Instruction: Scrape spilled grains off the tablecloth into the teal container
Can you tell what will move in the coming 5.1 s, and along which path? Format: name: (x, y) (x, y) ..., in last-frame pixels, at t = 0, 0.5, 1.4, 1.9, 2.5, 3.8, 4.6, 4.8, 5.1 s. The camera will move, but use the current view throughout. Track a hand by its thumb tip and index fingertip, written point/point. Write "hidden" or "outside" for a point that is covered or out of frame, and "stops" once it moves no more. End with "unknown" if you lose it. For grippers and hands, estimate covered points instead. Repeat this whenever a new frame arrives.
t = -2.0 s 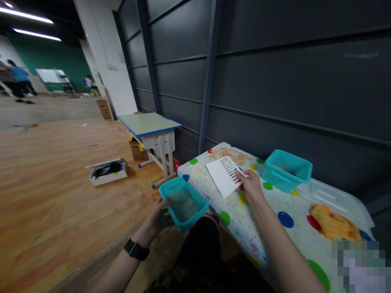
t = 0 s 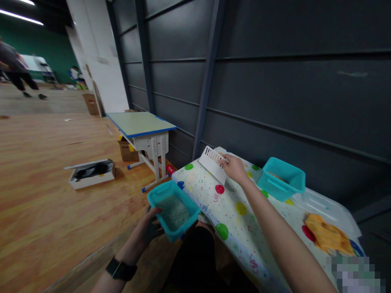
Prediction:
white slotted plastic scraper: (214, 164) (205, 167) (197, 173) (204, 170) (193, 189) (220, 194) (210, 202) (209, 204) (223, 188)
right hand: (220, 161)/(219, 162) (215, 169)/(212, 171) (215, 177)/(208, 179) (216, 173)/(213, 176) (198, 185)/(202, 189) (226, 191)/(230, 195) (217, 196)/(220, 199) (219, 195)/(221, 198) (228, 184)/(232, 188)

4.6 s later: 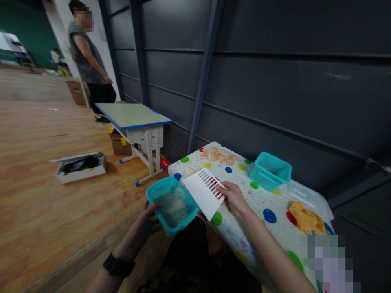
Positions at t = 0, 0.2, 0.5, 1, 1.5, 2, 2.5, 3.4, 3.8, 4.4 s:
teal container of white rice: (172, 206) (172, 206) (172, 206) (171, 205) (171, 204) (170, 202) (170, 203) (169, 201) stops
white slotted plastic scraper: (205, 192) (205, 194) (217, 180) (205, 188) (210, 182) (205, 183) (200, 187) (199, 178) (194, 184) (194, 176)
right hand: (213, 187)/(215, 190) (214, 186)/(216, 189) (222, 176)/(226, 180) (211, 182)/(214, 184) (217, 177)/(221, 181) (211, 179)/(214, 181) (207, 181)/(210, 184) (204, 173)/(208, 175) (201, 177)/(204, 180) (201, 171)/(205, 173)

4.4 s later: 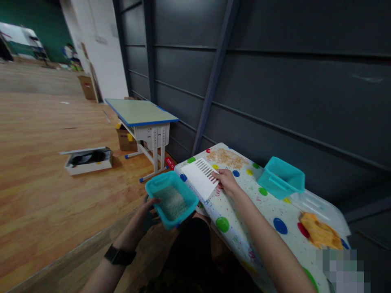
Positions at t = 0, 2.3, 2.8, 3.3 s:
teal container of white rice: (172, 200) (203, 204) (273, 220) (356, 236)
white slotted plastic scraper: (201, 177) (277, 281) outside outside
left hand: (162, 199)/(158, 193) (183, 191)/(190, 185) (251, 193)/(248, 190) unknown
right hand: (208, 173)/(212, 175) (309, 272)/(299, 270) (346, 257)/(310, 263) outside

